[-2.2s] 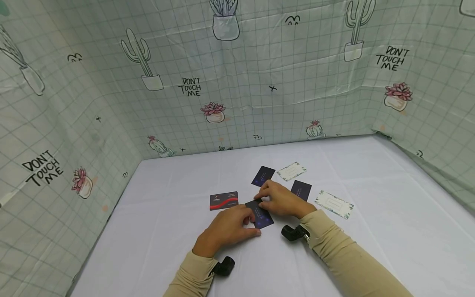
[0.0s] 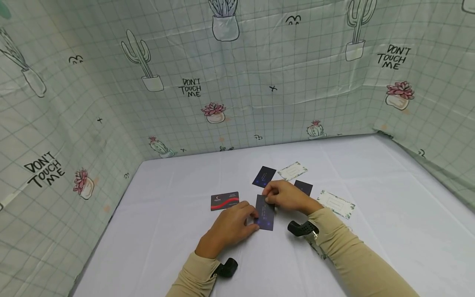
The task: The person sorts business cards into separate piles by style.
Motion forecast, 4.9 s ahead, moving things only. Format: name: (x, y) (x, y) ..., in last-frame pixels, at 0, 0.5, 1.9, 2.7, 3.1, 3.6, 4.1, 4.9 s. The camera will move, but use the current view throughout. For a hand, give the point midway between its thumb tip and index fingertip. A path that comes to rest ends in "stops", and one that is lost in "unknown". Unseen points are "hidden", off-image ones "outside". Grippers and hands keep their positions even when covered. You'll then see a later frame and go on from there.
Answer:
dark purple business card: (265, 212) (262, 207) (257, 202) (260, 202) (260, 200) (260, 195) stops
left hand: (259, 221) (260, 214) (259, 210) (254, 206) (255, 202) (255, 195) stops

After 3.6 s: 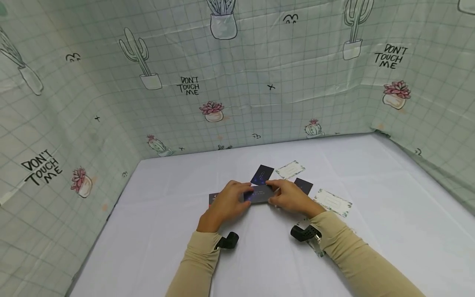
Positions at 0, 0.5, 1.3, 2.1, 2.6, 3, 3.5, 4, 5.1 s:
left hand: (254, 193) (252, 194) (251, 194) (253, 194) (256, 188) (260, 185) stops
right hand: (269, 190) (270, 190) (270, 190) (268, 190) (266, 187) (267, 185) (270, 172) (272, 168) (275, 164)

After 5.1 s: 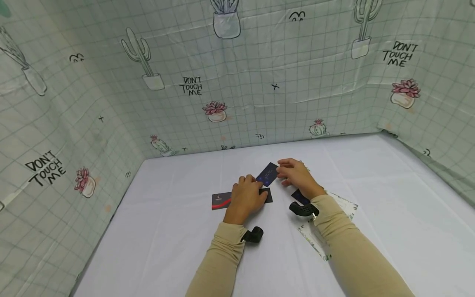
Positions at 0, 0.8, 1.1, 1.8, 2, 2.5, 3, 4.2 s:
dark purple business card: (267, 175) (264, 174) (264, 175) (265, 175) (265, 175) (265, 174) (265, 174) (256, 179)
left hand: (266, 187) (262, 185) (261, 184) (260, 184) (260, 183) (260, 183) (258, 180) (248, 179)
right hand: (279, 165) (278, 164) (278, 166) (278, 167) (278, 167) (277, 166) (278, 167) (271, 175)

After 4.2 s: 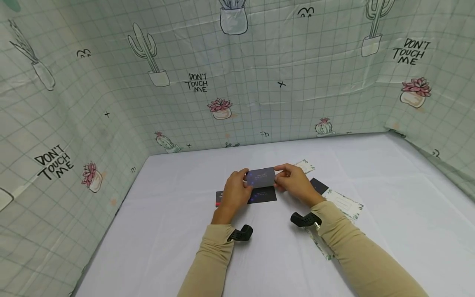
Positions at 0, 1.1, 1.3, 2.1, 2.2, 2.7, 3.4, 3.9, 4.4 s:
dark purple business card: (260, 177) (257, 188) (256, 190) (254, 195) (253, 196) (253, 197) (258, 199) (270, 200) (270, 200)
dark purple business card: (318, 186) (318, 186) (318, 186) (318, 186) (318, 186) (318, 186) (318, 186) (318, 186) (316, 198)
left hand: (252, 177) (251, 187) (251, 188) (251, 191) (250, 191) (250, 191) (251, 192) (269, 193) (293, 197)
right hand: (276, 174) (273, 183) (273, 185) (272, 187) (271, 186) (271, 187) (272, 184) (293, 176) (313, 174)

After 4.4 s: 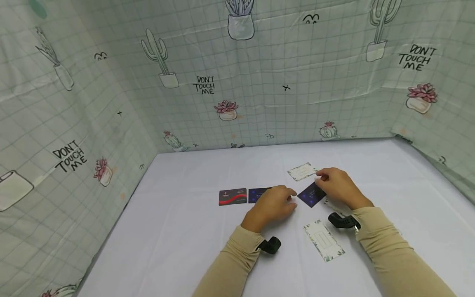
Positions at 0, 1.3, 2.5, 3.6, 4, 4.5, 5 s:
dark purple business card: (312, 195) (320, 190) (315, 187) (282, 190) (273, 192) stops
left hand: (296, 198) (310, 198) (303, 191) (269, 191) (263, 190) stops
right hand: (316, 177) (321, 179) (317, 175) (290, 184) (284, 187) (280, 192) (280, 192)

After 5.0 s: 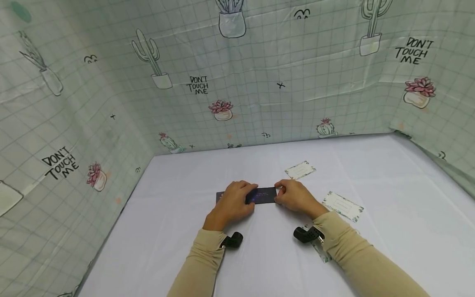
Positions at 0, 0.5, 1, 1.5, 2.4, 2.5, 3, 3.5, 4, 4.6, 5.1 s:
dark purple business card: (260, 196) (259, 196) (262, 196) (260, 196) (251, 197) stops
white floral-border business card: (321, 248) (321, 248) (321, 248) (321, 248) (321, 248) (321, 248) (317, 243) (311, 239) (310, 234) (308, 232) (306, 230)
left hand: (257, 192) (256, 192) (255, 193) (253, 194) (273, 198) (280, 204) (299, 219) (301, 221) (302, 224) (302, 222) (304, 217)
right hand: (277, 192) (275, 192) (275, 194) (275, 194) (304, 197) (308, 203) (320, 230) (316, 228) (314, 226) (313, 225) (310, 221)

